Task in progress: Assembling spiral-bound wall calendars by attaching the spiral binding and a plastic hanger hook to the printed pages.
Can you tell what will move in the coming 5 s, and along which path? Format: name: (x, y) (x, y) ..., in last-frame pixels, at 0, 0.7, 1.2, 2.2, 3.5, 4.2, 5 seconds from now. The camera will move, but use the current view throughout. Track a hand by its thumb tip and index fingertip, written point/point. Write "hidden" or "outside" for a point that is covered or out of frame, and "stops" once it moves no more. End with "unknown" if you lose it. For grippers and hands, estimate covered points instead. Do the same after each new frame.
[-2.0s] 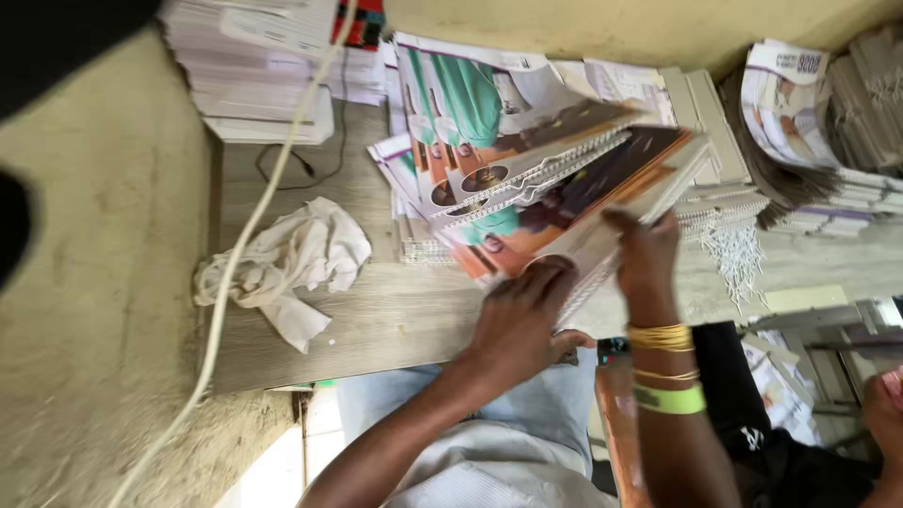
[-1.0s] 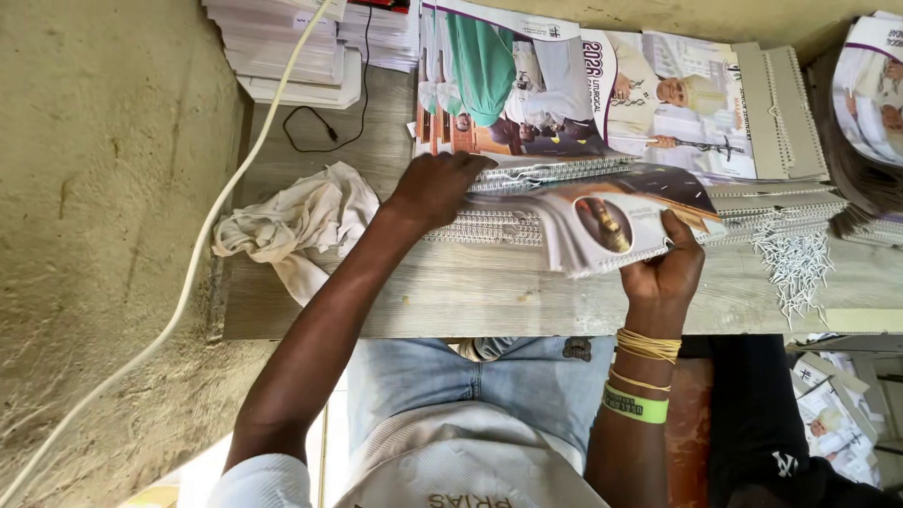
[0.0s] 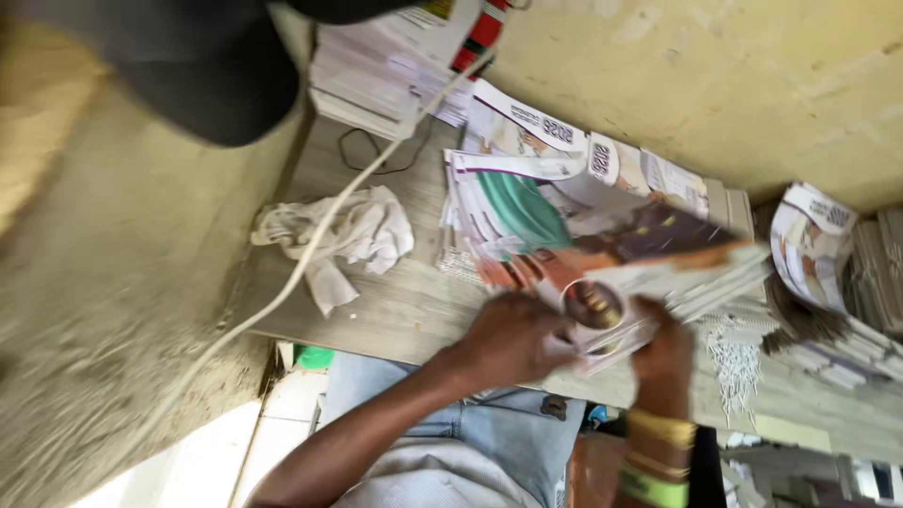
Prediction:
bundle of spiral calendars with green-robe photo: (593, 254) (680, 283) (574, 275) (573, 296) (699, 232) (721, 228) (721, 226)
left hand: (567, 374)/(581, 333) (550, 296)/(542, 282) (478, 259)/(466, 240) (472, 281)/(435, 258) (622, 196)/(614, 195) (606, 211)/(588, 205) (640, 177)/(634, 198)
right hand: (635, 298)/(636, 301) (657, 294)/(694, 279) (652, 341)/(661, 335) (695, 379)/(735, 360) (655, 223)/(636, 210) (691, 223)/(669, 212) (682, 214)/(659, 202)

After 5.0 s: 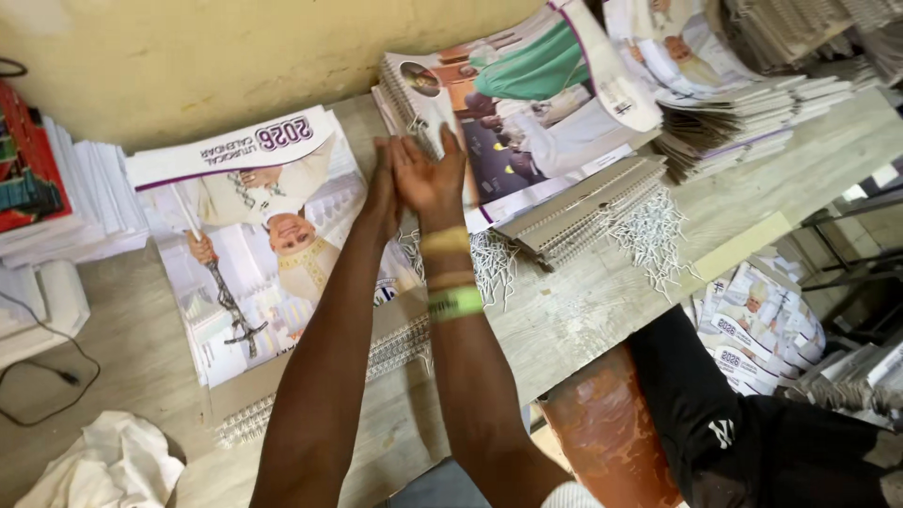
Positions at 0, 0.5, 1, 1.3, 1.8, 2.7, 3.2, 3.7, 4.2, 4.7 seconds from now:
bundle of spiral calendars with green-robe photo: (522, 113) (515, 116) (510, 130) stops
stack of spiral-bound 2026 calendars: (275, 275) (275, 275) (275, 275) (275, 275) (275, 275) (275, 275) (260, 378) (265, 416) (262, 387) (267, 420)
2026 calendar with white-robed cleric cover: (271, 261) (271, 261) (271, 261) (271, 261) (271, 261) (271, 261) (261, 354) (267, 384) (268, 350) (259, 365)
left hand: (390, 130)/(417, 144) (425, 151)/(414, 143) (263, 411)/(267, 391) (289, 437)/(271, 393) (284, 356)/(297, 326) (307, 340)/(317, 319) (295, 457)/(306, 444) (302, 482)/(310, 475) (323, 451)/(311, 419) (319, 456)/(320, 443)
right hand: (469, 134)/(442, 133) (545, 349)/(541, 344) (478, 324)/(497, 304) (499, 293)/(504, 294) (462, 319)/(476, 319) (424, 327)/(432, 319) (442, 317)/(448, 314) (433, 314)/(432, 309) (116, 418)/(94, 424) (159, 397)/(149, 399)

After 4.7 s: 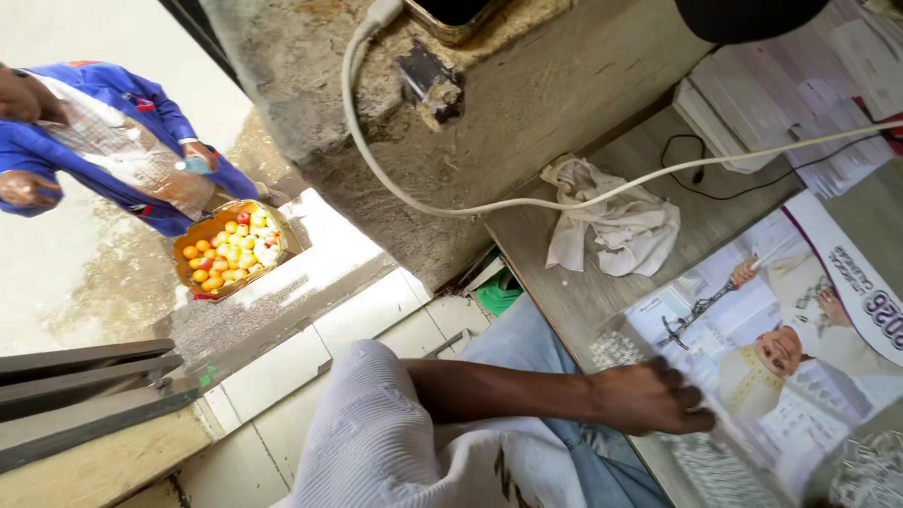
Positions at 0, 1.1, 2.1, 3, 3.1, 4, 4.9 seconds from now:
2026 calendar with white-robed cleric cover: (783, 350) (812, 404) (816, 399) (822, 400) (827, 399) (818, 409) (831, 411)
white hanger hook: hidden (744, 486) (690, 482) (672, 447) (677, 449) (694, 485) (706, 489)
left hand: (661, 402)/(694, 410) (664, 448)/(673, 452) (681, 441)/(677, 440) (684, 423)/(682, 435) (685, 420)/(684, 433) (731, 477)/(708, 479) outside/(725, 479)
right hand: (682, 251)/(682, 245) (760, 507)/(764, 502) (730, 507)/outside (704, 467)/(703, 475) (702, 470)/(719, 480) (719, 485)/(712, 493) (724, 482)/(729, 491)

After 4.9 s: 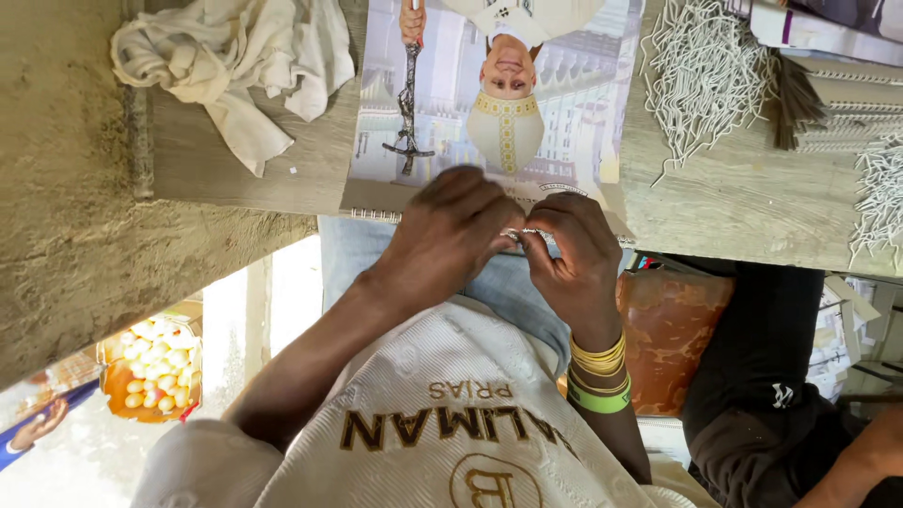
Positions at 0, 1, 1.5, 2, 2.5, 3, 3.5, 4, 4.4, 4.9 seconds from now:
2026 calendar with white-robed cleric cover: (497, 87) (482, 55) stops
2026 calendar with white-robed cleric cover: hidden (499, 201) (491, 204) (483, 199) (476, 201) (473, 202) (481, 200) (481, 203) (457, 209) (477, 206)
white hanger hook: (519, 231) (496, 181) stops
white hanger hook: hidden (673, 168) (683, 185) (516, 221) (480, 223) (490, 223) (501, 234) (509, 232) stops
left hand: (537, 238)/(508, 222) (479, 215)/(474, 215) (438, 210)/(448, 227) (430, 210)/(445, 216) (438, 207)/(443, 216) (447, 204)/(448, 216) (487, 219)/(489, 234) (484, 214)/(497, 226) (496, 218)/(494, 222) (506, 229)/(509, 226)
right hand: (519, 217)/(524, 224) (677, 186)/(682, 187) (694, 200)/(691, 209) (545, 225)/(538, 228) (500, 224)/(496, 232) (482, 228)/(506, 205) (508, 221)/(502, 229) (515, 219)/(511, 224) (510, 234)/(509, 236) (520, 221)/(523, 219)

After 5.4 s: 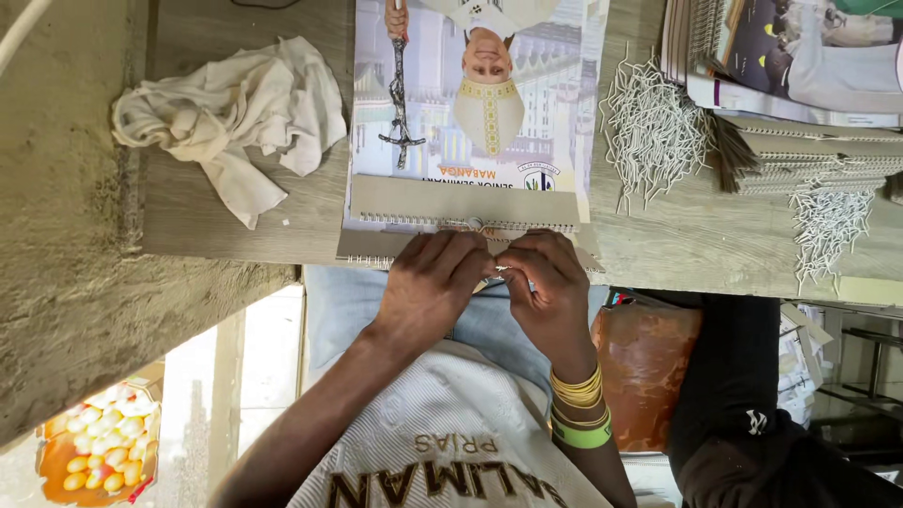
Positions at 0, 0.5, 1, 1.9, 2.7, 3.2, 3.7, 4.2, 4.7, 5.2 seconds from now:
2026 calendar with white-robed cleric cover: (473, 85) (473, 85) (473, 85) (488, 73) (507, 62) stops
2026 calendar with white-robed cleric cover: (466, 243) (464, 240) (480, 245) (467, 111) (465, 140) stops
2026 calendar with white-robed cleric cover: hidden hidden hidden hidden (428, 199) (428, 199) (428, 199) (469, 205) (475, 201) (463, 234)
white hanger hook: (497, 268) (497, 264) (484, 255) hidden hidden hidden hidden (467, 178) stops
white hanger hook: hidden hidden hidden hidden (620, 217) (551, 239) (607, 300) (545, 281) (529, 287) (522, 299)
left hand: (487, 253)/(484, 264) (470, 252)/(483, 263) (449, 255)/(454, 264) (453, 217)/(459, 218) (543, 238)/(523, 203) (560, 215)/(572, 218) (646, 310)/(619, 279) (456, 244)/(460, 232) (436, 231)/(435, 229) (442, 300)/(447, 294)
right hand: (502, 254)/(498, 260) (500, 254)/(500, 258) (509, 256)/(511, 254) (618, 217)/(617, 224) (638, 261)/(639, 259) (573, 247)/(562, 248) (608, 314)/(617, 302) (551, 284)/(556, 284) (538, 290)/(543, 286) (546, 300)/(547, 301)

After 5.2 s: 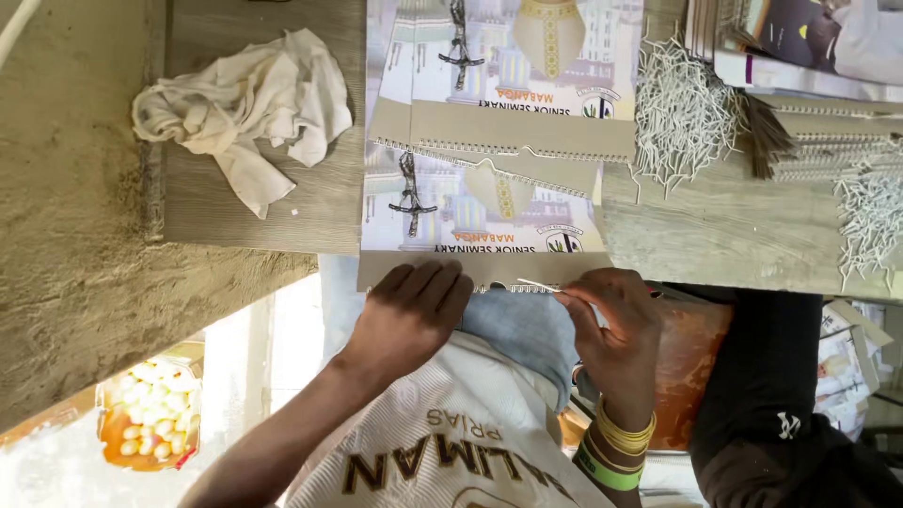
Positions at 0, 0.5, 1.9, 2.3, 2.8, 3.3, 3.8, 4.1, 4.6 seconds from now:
2026 calendar with white-robed cleric cover: (483, 219) (478, 209) (477, 211) (477, 207) (474, 206) (476, 205) (480, 204) (477, 200) (474, 198)
white hanger hook: (539, 285) (505, 285) (474, 276) (488, 274) (497, 273) (494, 272) (507, 271) stops
left hand: (456, 285)/(462, 279) (440, 273)/(450, 277) (442, 274)/(446, 274) (461, 270)/(461, 272) (479, 267)/(480, 272) (477, 264)/(478, 266) (491, 260)/(493, 266) (492, 254)/(487, 263) (493, 251)/(488, 254)
right hand: (565, 286)/(566, 287) (530, 292)/(525, 293) (485, 279)/(489, 282) (501, 274)/(515, 257) (516, 267)/(506, 272) (519, 272)/(500, 277) (521, 262)/(513, 270) (516, 258)/(514, 262) (520, 256)/(513, 261)

